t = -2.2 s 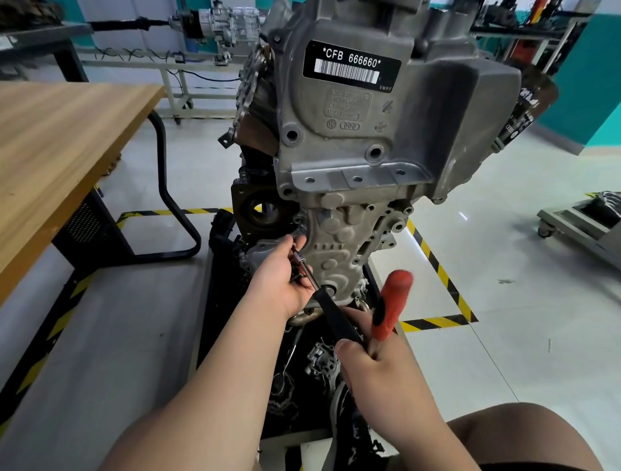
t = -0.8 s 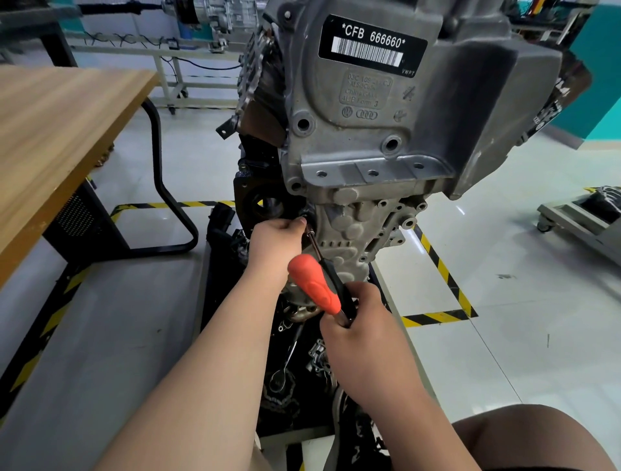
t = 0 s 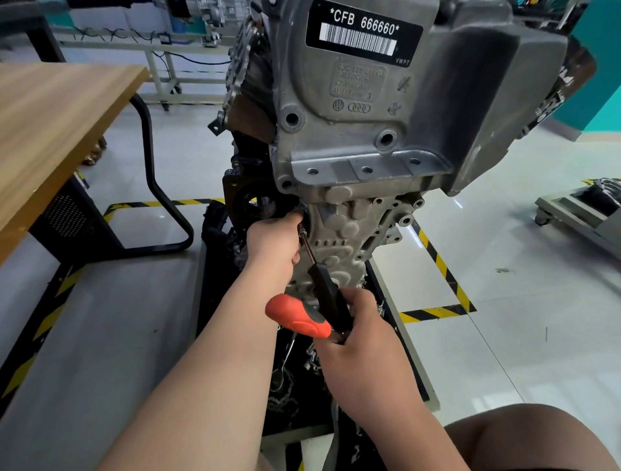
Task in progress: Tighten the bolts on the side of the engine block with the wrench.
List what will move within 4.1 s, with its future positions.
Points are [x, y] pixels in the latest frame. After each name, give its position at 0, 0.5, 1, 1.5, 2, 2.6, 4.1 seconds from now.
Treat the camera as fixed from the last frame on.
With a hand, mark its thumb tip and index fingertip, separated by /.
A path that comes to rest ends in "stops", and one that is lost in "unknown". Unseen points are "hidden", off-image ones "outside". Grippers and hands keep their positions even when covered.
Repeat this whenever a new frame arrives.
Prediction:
ratchet wrench with red handle and black extension driver: [330, 296] [347, 304] [350, 313] [353, 314] [357, 319] [357, 319] [334, 291]
left hand: [298, 216]/[292, 227] [300, 212]/[296, 227] [299, 213]/[302, 227] [300, 217]/[300, 225] [298, 214]/[304, 222] [293, 227]/[297, 234] [292, 209]/[296, 232]
right hand: [314, 321]/[331, 294] [336, 332]/[347, 298] [338, 343]/[354, 312] [339, 339]/[351, 316] [348, 344]/[353, 320] [349, 344]/[353, 321] [326, 314]/[325, 297]

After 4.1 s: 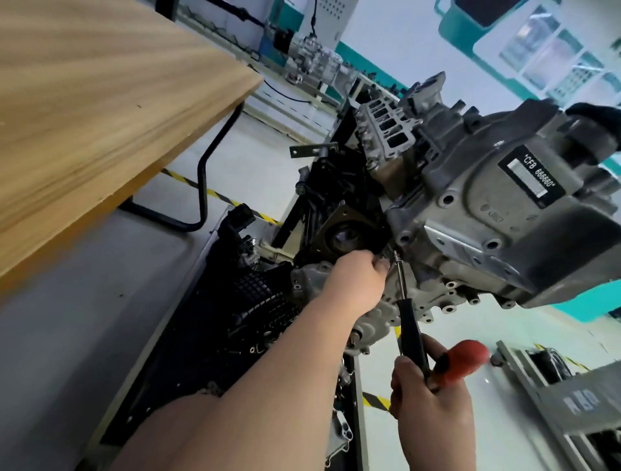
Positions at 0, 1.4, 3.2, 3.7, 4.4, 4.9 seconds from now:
ratchet wrench with red handle and black extension driver: [412, 340] [420, 358] [389, 360] [396, 376] [378, 347] [381, 352]
small metal bolt: hidden [357, 191] hidden hidden [312, 267] [325, 271]
left hand: [381, 255]/[374, 275] [350, 188]/[370, 193] unknown
right hand: [396, 357]/[403, 341] [403, 385]/[412, 356] [371, 387]/[384, 362] [389, 399]/[389, 371] [365, 371]/[377, 346] [366, 379]/[382, 353]

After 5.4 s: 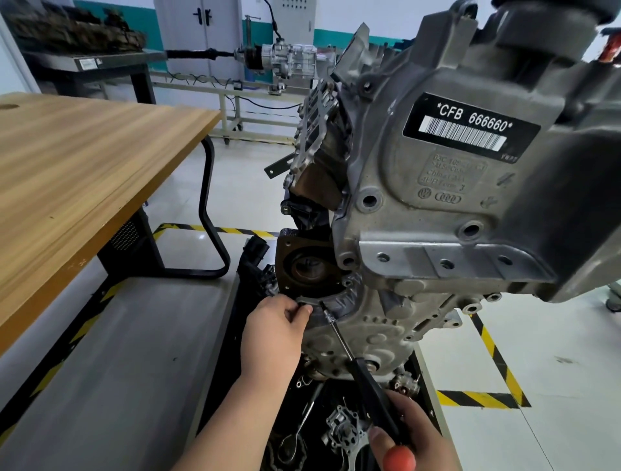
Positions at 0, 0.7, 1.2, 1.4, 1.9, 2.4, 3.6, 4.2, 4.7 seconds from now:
ratchet wrench with red handle and black extension driver: [376, 399] [373, 397] [377, 402] [382, 405] [406, 421] [408, 427] [304, 368] [250, 400] [248, 400]
left hand: [305, 303]/[298, 317] [302, 305]/[290, 302] [302, 303]/[291, 305] [301, 303]/[297, 314] [302, 298]/[299, 321] [300, 352]/[319, 356] [265, 311]/[272, 337] [199, 339]/[212, 368] [189, 337]/[204, 366]
right hand: [365, 436]/[367, 403] [359, 435]/[363, 400] [375, 449]/[367, 402] [382, 451]/[374, 406] [394, 457]/[400, 427] [400, 470]/[402, 434] [422, 323]/[406, 316] [274, 340]/[272, 321] [276, 351]/[262, 322]

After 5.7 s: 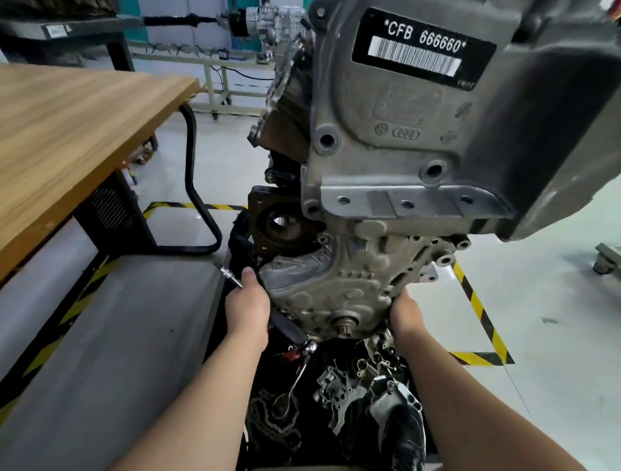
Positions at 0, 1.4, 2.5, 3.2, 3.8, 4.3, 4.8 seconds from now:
ratchet wrench with red handle and black extension driver: [284, 325] [296, 336] [280, 332] [299, 385] [305, 337] [323, 392] [396, 434]
left hand: [248, 267]/[262, 283] [252, 283]/[251, 272] [248, 273]/[266, 288] [273, 309]/[289, 327] [271, 300]/[280, 298] [304, 331]/[313, 346] [425, 347]/[435, 378]
right hand: [392, 291]/[376, 294] [428, 276]/[418, 258] [466, 248]/[425, 250] [425, 295]/[416, 293] [386, 300]/[381, 297] [389, 323]/[378, 326] [414, 390]/[402, 385]

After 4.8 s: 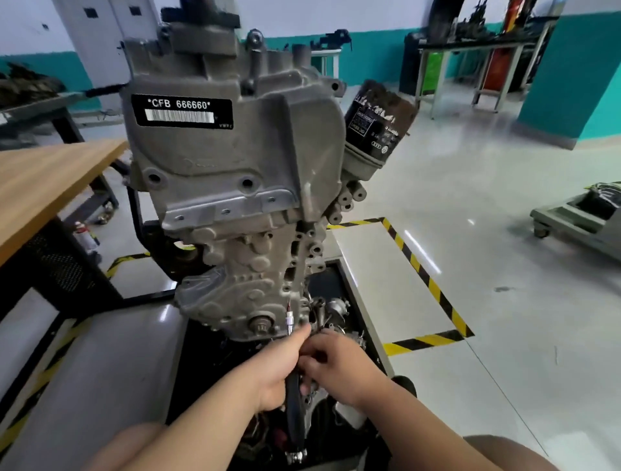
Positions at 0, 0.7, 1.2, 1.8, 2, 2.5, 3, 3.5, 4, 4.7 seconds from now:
ratchet wrench with red handle and black extension driver: [294, 403] [295, 373] [300, 357] [312, 342] [316, 335] [315, 349] [309, 340] [316, 332] [302, 356] [312, 372]
small metal bolt: hidden [315, 302] [317, 292] [320, 280] [323, 275] [319, 284] [314, 279] [320, 270] [366, 266] [326, 309]
left hand: [315, 325]/[327, 350] [315, 304]/[321, 321] [313, 293]/[321, 312] [320, 281]/[319, 293] [322, 277]/[325, 288] [317, 287]/[319, 296] [314, 275]/[318, 288] [319, 268]/[318, 284] [307, 295]/[312, 300] [321, 307]/[325, 317]
right hand: [304, 362]/[296, 361] [318, 303]/[308, 310] [309, 300]/[307, 296] [320, 282]/[315, 276] [322, 280]/[318, 276] [321, 289]/[317, 293] [312, 281]/[313, 286] [322, 274]/[316, 278] [367, 266]/[362, 271] [329, 308]/[327, 311]

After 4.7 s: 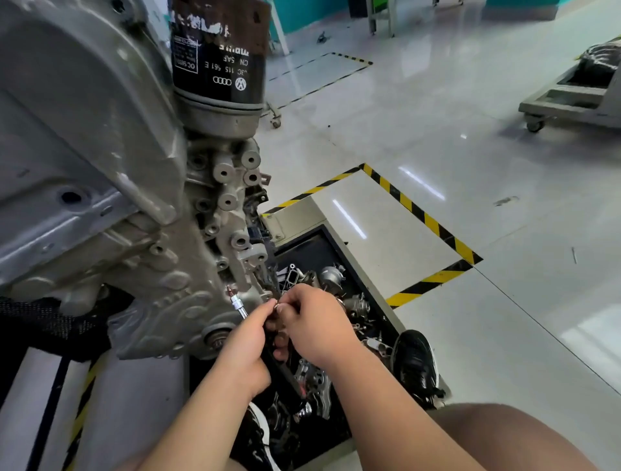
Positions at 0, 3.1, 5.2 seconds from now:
ratchet wrench with red handle and black extension driver: [282, 379] [171, 373] hidden
left hand: [278, 300]/[284, 310] [114, 348]/[136, 344] unknown
right hand: [281, 302]/[278, 307] [250, 316]/[253, 320] unknown

